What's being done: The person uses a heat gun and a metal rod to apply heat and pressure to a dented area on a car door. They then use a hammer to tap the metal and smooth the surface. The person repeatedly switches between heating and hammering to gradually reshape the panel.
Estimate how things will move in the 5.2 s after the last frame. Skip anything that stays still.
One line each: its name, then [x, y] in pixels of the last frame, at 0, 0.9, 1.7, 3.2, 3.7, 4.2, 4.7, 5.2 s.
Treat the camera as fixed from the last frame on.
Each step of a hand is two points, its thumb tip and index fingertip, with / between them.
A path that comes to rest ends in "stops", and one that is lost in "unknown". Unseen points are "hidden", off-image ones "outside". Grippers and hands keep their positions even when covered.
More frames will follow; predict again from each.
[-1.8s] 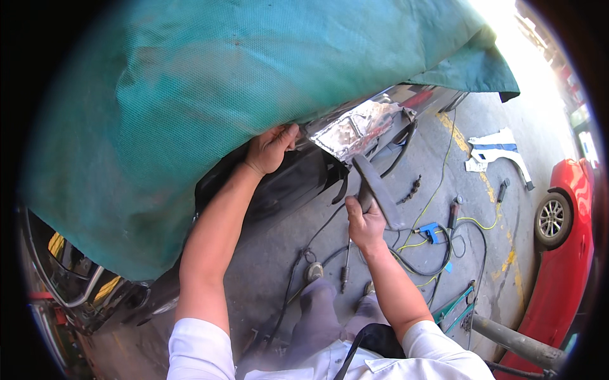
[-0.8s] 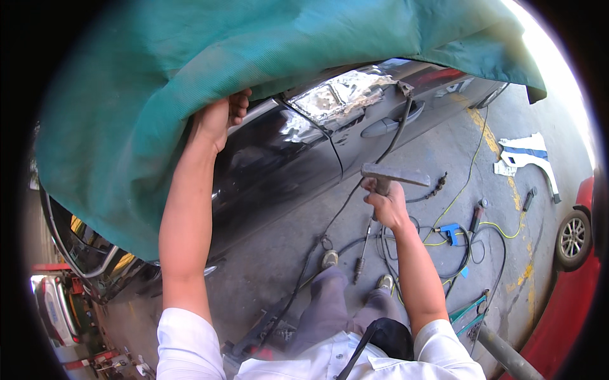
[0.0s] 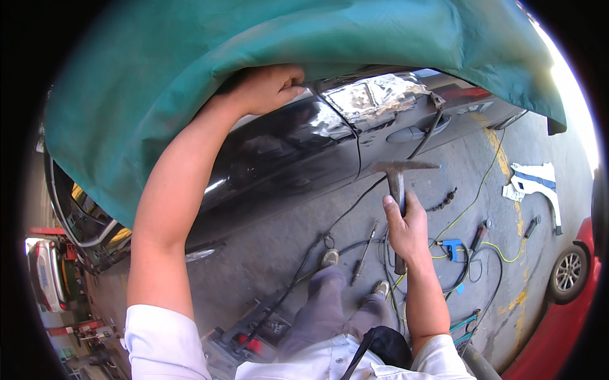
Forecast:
steel body hammer: [397, 190] [377, 206] [390, 236] [371, 137] [430, 165] [428, 153] [428, 154] [369, 154]
green tarp: [233, 40] [263, 44] [263, 44] [263, 44] [263, 44] [264, 54] [286, 51] [280, 60]
dented black car door: [421, 131] [421, 131] [421, 131] [421, 131] [422, 136] [421, 135] [414, 134] [402, 115]
left hand: [302, 93]/[297, 82] [304, 113]/[315, 89] [326, 163]/[334, 124] [304, 139]/[312, 100] [298, 135]/[299, 104] [310, 82]/[296, 81] [295, 79]/[306, 87] [289, 85]/[309, 91]
right hand: [386, 200]/[394, 204] [371, 209]/[373, 213] [382, 239]/[388, 237] [360, 140]/[364, 131] [412, 158]/[412, 151] [427, 163]/[421, 136] [418, 159]/[420, 142] [358, 158]/[366, 144]

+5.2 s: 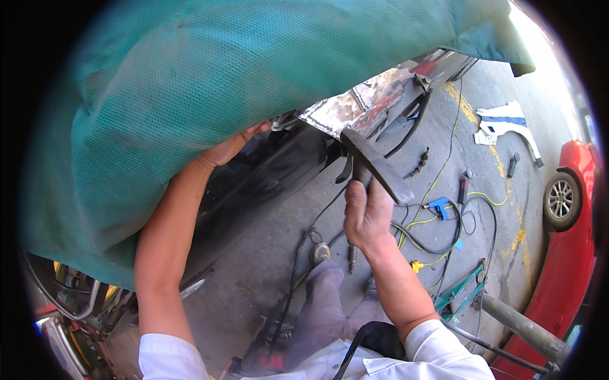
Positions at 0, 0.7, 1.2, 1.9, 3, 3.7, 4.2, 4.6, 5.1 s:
steel body hammer: [366, 171] [356, 177] [381, 198] [378, 211] [357, 231] [398, 167] [385, 152] [467, 248] [417, 233]
green tarp: [224, 76] [224, 76] [224, 76] [224, 76] [224, 76] [224, 76] [164, 28] [177, 41] [183, 67]
left hand: [238, 105]/[266, 103] [254, 104]/[255, 117] [255, 110]/[247, 126] [259, 115]/[276, 99] [243, 118]/[263, 101] [235, 112]/[261, 99] [125, 18]/[150, 20] [278, 126]/[286, 94] [274, 185]/[297, 148]
right hand: [355, 182]/[359, 158] [347, 188]/[351, 168] [354, 197]/[357, 176] [336, 200]/[343, 179] [311, 213]/[324, 190] [370, 166]/[379, 173] [370, 166]/[362, 141] [441, 258]/[449, 253] [398, 237]/[406, 239]

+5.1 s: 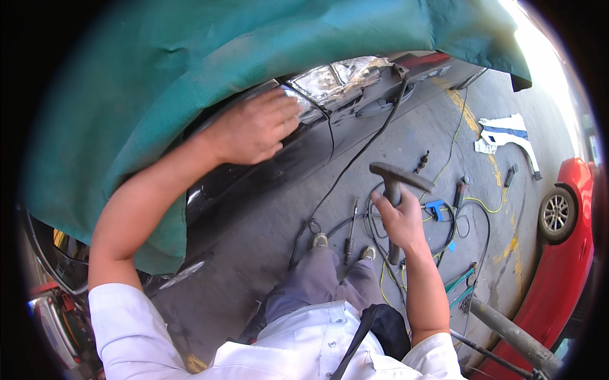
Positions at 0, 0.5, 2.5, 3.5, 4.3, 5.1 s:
steel body hammer: [393, 195] [357, 136] [407, 183] [437, 230] [408, 171] [432, 191]
green tarp: [219, 49] [221, 40] [193, 25] [267, 32] stops
left hand: [275, 142]/[295, 114] [234, 60]/[242, 25] [242, 62]/[257, 34] [294, 139]/[291, 101] [281, 117]/[289, 83] [352, 110]/[353, 72]
right hand: [376, 196]/[383, 201] [345, 143]/[346, 136] [401, 186]/[407, 188] [439, 236]/[445, 227] [403, 187]/[409, 183] [426, 198]/[426, 198]

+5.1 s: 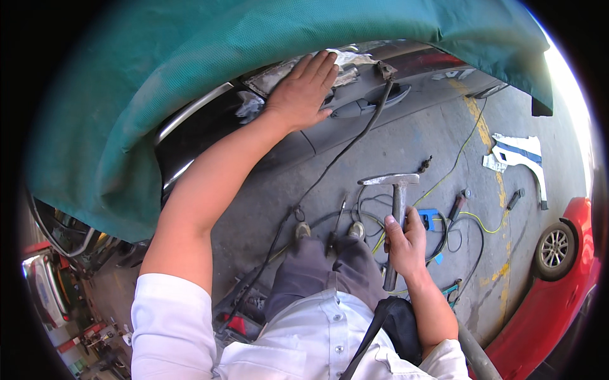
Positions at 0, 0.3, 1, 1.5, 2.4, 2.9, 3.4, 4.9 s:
steel body hammer: [399, 209] [396, 224] [397, 225] [396, 225] [385, 224] [375, 228] [406, 233] [369, 327]
left hand: [325, 107]/[330, 67] [281, 142]/[297, 104] [302, 131]/[315, 99] [287, 134]/[302, 102] [270, 140]/[274, 102] [343, 110]/[354, 76] [279, 131]/[278, 89] [273, 130]/[270, 87]
right hand: [388, 217]/[391, 215] [387, 233]/[392, 231] [388, 235]/[392, 233] [388, 237]/[392, 236] [377, 234]/[382, 231] [369, 240]/[372, 235] [398, 242]/[401, 244] [359, 340]/[367, 333]

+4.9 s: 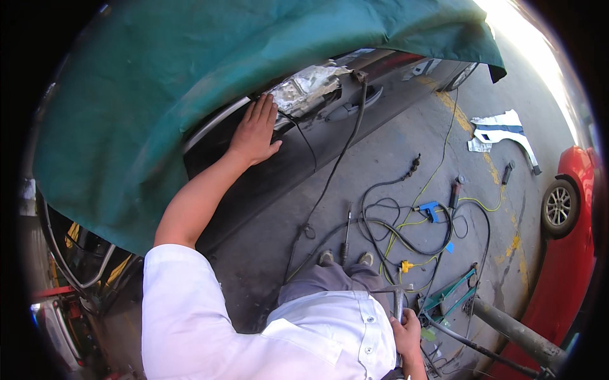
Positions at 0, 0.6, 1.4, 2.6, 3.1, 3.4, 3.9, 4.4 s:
metal slide hammer rod: [346, 238] [346, 238] [346, 238] [368, 216] [328, 286] [259, 315] [246, 268] [375, 297]
blue welding gun: [429, 209] [429, 209] [429, 209] [406, 220] [509, 260] [500, 265] [480, 268] [499, 323]
left hand: [281, 138]/[274, 102] [281, 135]/[275, 99] [354, 211]/[351, 196] [369, 217]/[365, 228] [267, 264]/[303, 281] [154, 322]/[198, 330] [146, 246]/[183, 264] [303, 197]/[332, 239]
right hand: [392, 320]/[398, 313] [394, 305]/[404, 298] [391, 295]/[391, 299] [408, 230]/[409, 230] [515, 269]/[516, 250] [491, 286]/[480, 266] [460, 292]/[454, 266] [478, 334]/[479, 313]

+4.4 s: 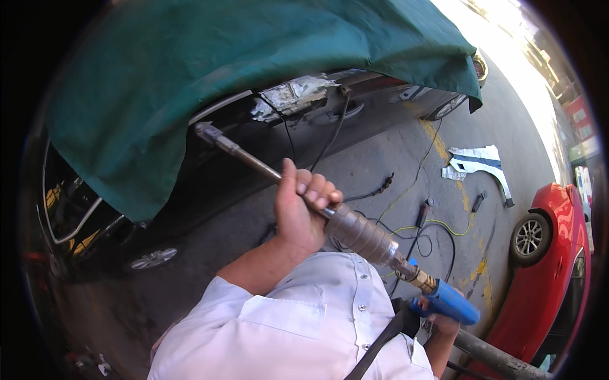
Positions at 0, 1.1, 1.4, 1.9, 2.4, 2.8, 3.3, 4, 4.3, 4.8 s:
metal slide hammer rod: [322, 206] [353, 149] [354, 149] [352, 148] [353, 149] [347, 143] [359, 151] [352, 143] [352, 144] [345, 140]
blue welding gun: [450, 303] [436, 287] [437, 286] [437, 285] [439, 284] [440, 283] [437, 273] stops
left hand: [281, 158]/[297, 191] [365, 138]/[367, 157] [365, 137]/[366, 156] [363, 137]/[365, 156] [363, 139]/[365, 158] [347, 120]/[356, 136] [361, 139]/[373, 149] [356, 129]/[364, 145] [357, 130]/[365, 146] [337, 119]/[354, 130]
right hand: [429, 316]/[430, 297] [416, 312]/[423, 295] [417, 310]/[425, 292] [418, 311]/[426, 295] [420, 312]/[428, 294] [420, 311]/[429, 292] [421, 302]/[428, 287] stops

